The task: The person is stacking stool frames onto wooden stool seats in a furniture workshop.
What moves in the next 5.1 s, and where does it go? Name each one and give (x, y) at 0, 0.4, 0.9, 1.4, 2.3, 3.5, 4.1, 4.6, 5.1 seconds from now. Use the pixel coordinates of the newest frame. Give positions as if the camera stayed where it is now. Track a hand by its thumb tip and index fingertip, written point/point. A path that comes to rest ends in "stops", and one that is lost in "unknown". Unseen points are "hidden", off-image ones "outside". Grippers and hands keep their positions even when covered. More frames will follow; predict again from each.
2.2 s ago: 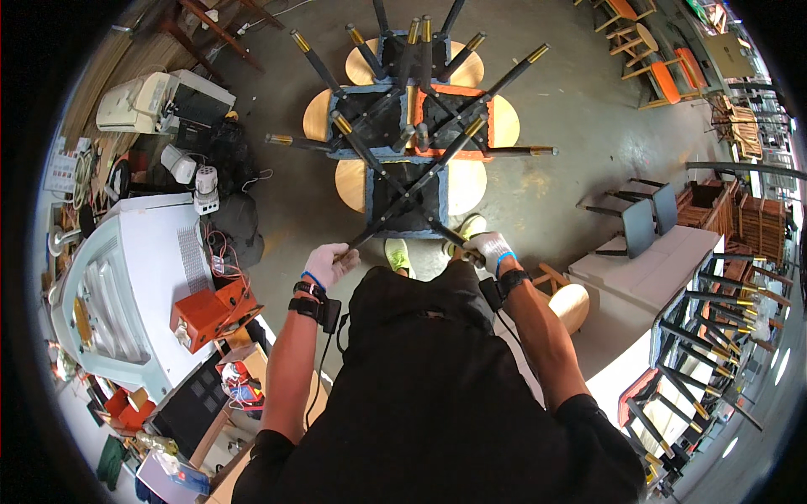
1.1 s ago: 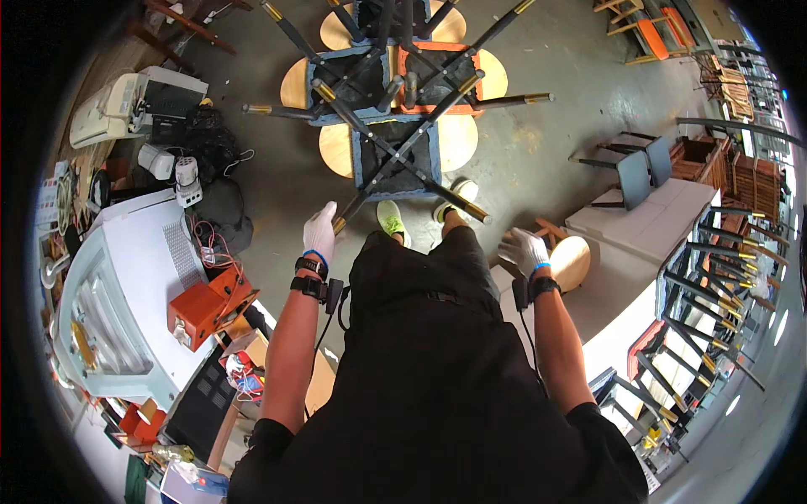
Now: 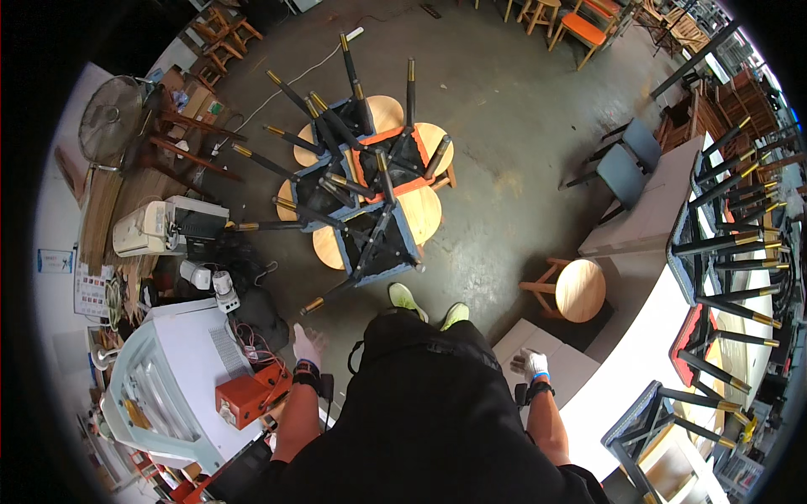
left hand: (296, 324)/(311, 330) (324, 365)/(333, 369) (303, 333)/(315, 338) (307, 288)/(325, 300) (314, 289)/(329, 301) (312, 305)/(314, 303) (314, 298)/(320, 300) (311, 299)/(319, 303) (286, 315)/(288, 317)
right hand: (523, 348)/(521, 348) (524, 335)/(523, 333) (490, 296)/(485, 296) (412, 272)/(424, 267) (422, 263)/(421, 269) (413, 270)/(415, 272) (446, 256)/(449, 256) (516, 316)/(518, 316) (536, 310)/(532, 308)

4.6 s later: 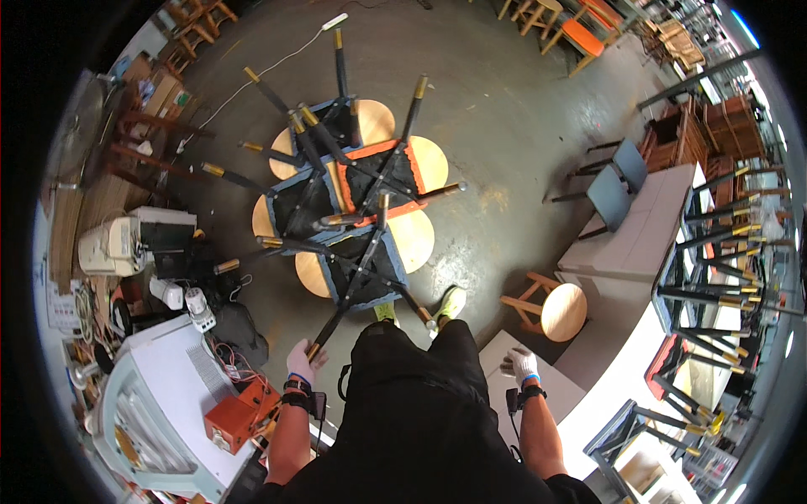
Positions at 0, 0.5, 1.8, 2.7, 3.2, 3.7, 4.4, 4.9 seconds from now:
left hand: (303, 341)/(311, 343) (280, 364)/(282, 364) (370, 287)/(368, 287) (397, 275)/(393, 275) (404, 274)/(398, 278) (408, 274)/(401, 276) (400, 269)/(391, 271) (407, 272)/(395, 275)
right hand: (509, 350)/(509, 348) (523, 338)/(519, 335) (533, 378)/(532, 375) (589, 371)/(584, 379) stops

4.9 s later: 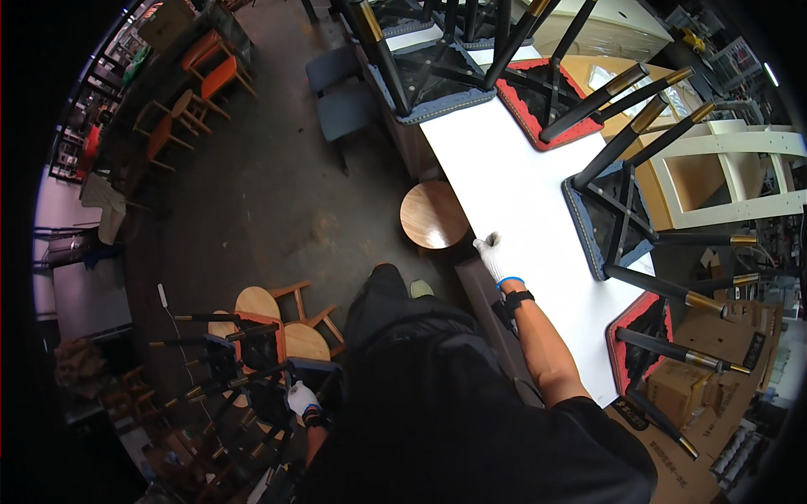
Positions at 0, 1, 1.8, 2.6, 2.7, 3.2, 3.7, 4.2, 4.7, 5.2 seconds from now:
left hand: (298, 382)/(301, 388) (294, 391)/(296, 395) (250, 346)/(251, 345) (215, 282)/(218, 281) (215, 280)/(217, 280) (224, 273)/(223, 279) (199, 211)/(201, 214) (204, 215)/(206, 218) (201, 204)/(205, 208) (195, 167)/(196, 171)
right hand: (476, 241)/(488, 248) (463, 245)/(474, 253) (438, 267)/(445, 268) (385, 209)/(391, 214) (369, 191)/(374, 196) (343, 152)/(346, 156) (309, 152)/(314, 158) (281, 139)/(286, 144) (283, 116)/(288, 120) (287, 86)/(290, 92)

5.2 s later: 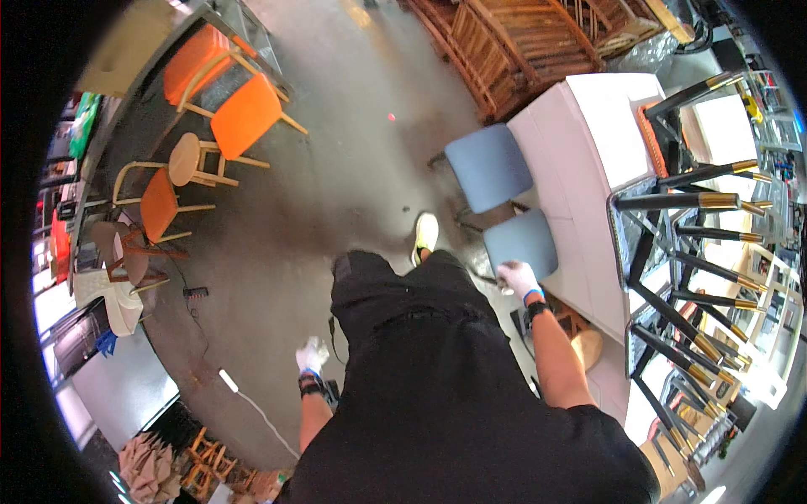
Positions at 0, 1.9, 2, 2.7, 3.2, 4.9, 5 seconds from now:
left hand: (320, 342)/(319, 341) (271, 168)/(271, 168) (273, 167)/(274, 167) (284, 174)/(281, 178) (314, 168)/(313, 167) (605, 144)/(608, 140) (631, 147)/(633, 141)
right hand: (500, 270)/(498, 273) (394, 371)/(391, 370) (392, 370)/(389, 370) (401, 389)/(394, 389) (354, 372)/(353, 372) (399, 362)/(397, 361) (409, 361)/(407, 359)

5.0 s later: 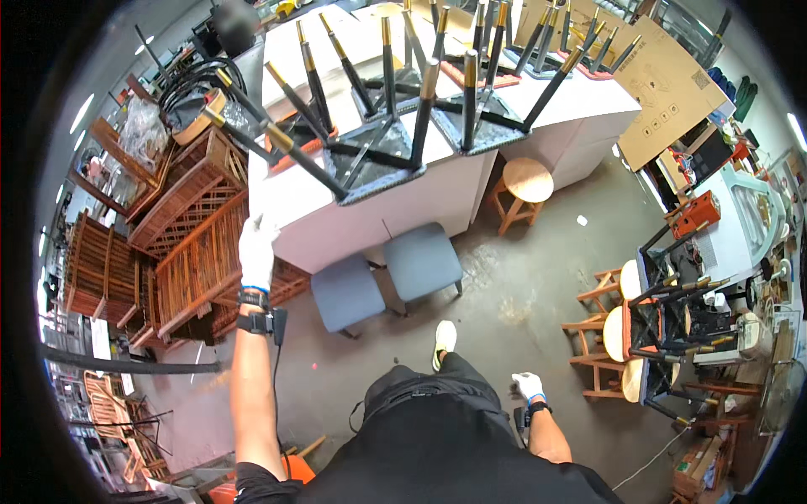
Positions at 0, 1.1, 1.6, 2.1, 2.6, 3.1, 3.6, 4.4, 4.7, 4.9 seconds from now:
blue cushioned stool with black gold-tipped legs: (372, 157) (367, 155) (367, 150) (372, 153) (376, 154) (378, 224) (367, 262) (343, 292) stops
left hand: (267, 220)/(267, 212) (271, 120)/(284, 118) (289, 180)/(302, 177) (323, 260)/(318, 242) (345, 261)/(343, 267) (339, 318)/(340, 328) (320, 340)/(323, 348) (287, 328)/(294, 333) (291, 330)/(299, 334) (296, 334)/(303, 335)
right hand: (513, 377)/(513, 378) (486, 272)/(486, 269) (491, 159)/(461, 172) (471, 190)/(455, 200) (462, 233)/(470, 237) (464, 286)/(472, 291) (436, 292)/(443, 300) (372, 303)/(376, 306) (372, 302)/(375, 308) (378, 298)/(380, 304)

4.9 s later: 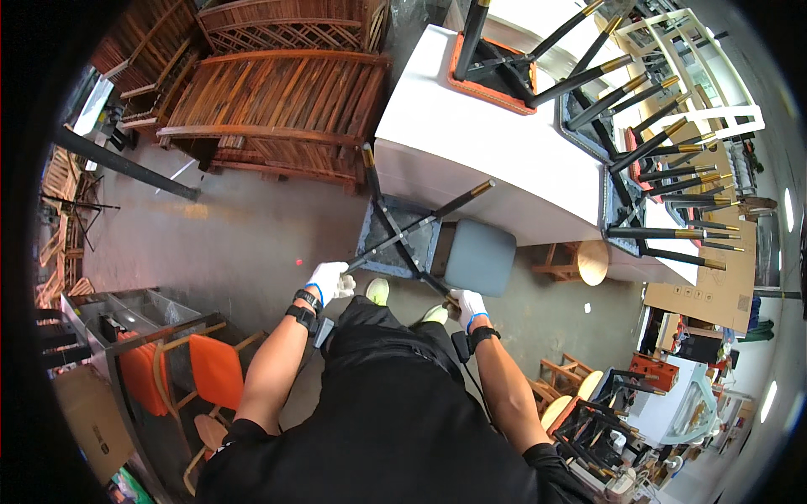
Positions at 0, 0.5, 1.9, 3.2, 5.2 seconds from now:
left hand: (342, 263)/(347, 267) (336, 255)/(341, 263) (332, 245)/(334, 255) (587, 218)/(583, 192) (660, 170)/(671, 163)
right hand: (452, 289)/(448, 295) (441, 305)/(451, 296) (462, 406)/(459, 408) (426, 441)/(424, 438) (432, 439)/(428, 440)

